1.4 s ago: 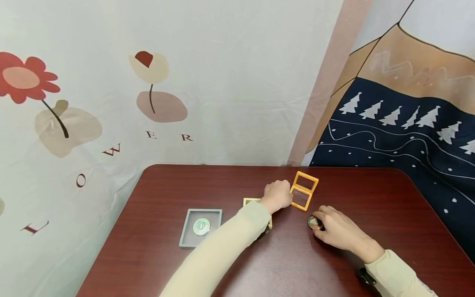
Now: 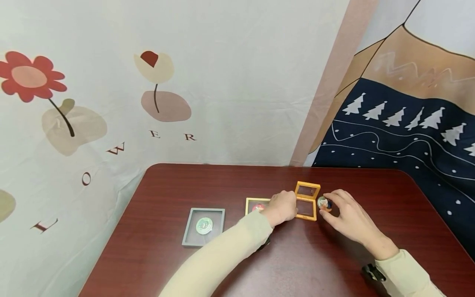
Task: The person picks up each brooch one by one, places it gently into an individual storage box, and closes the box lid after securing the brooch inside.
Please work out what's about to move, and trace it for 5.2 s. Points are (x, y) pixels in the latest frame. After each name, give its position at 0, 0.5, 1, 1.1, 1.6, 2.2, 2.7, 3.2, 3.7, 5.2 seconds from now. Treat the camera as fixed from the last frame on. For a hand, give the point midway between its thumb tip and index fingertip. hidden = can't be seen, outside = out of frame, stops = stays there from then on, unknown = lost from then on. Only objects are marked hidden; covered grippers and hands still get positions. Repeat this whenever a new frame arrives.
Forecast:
orange hinged storage box: (307, 201) (306, 205) (307, 208) (307, 208) (307, 208) (307, 209) (307, 209) (307, 209) (307, 213) (307, 216)
dark round picture brooch: (324, 203) (315, 209) (308, 212) (307, 213) stops
left hand: (289, 212) (288, 216) (289, 221) (289, 221) (289, 221) (288, 221) (288, 222) (288, 222) (289, 224) (285, 221)
right hand: (317, 205) (307, 210) (300, 214) (300, 214) (300, 216) (304, 212) (314, 194) (310, 196) (313, 203) (310, 224)

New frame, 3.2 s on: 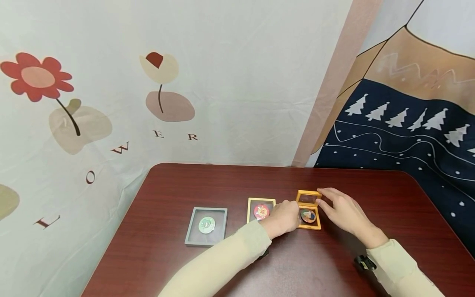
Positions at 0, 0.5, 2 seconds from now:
right hand: (312, 196) (315, 203) (312, 224)

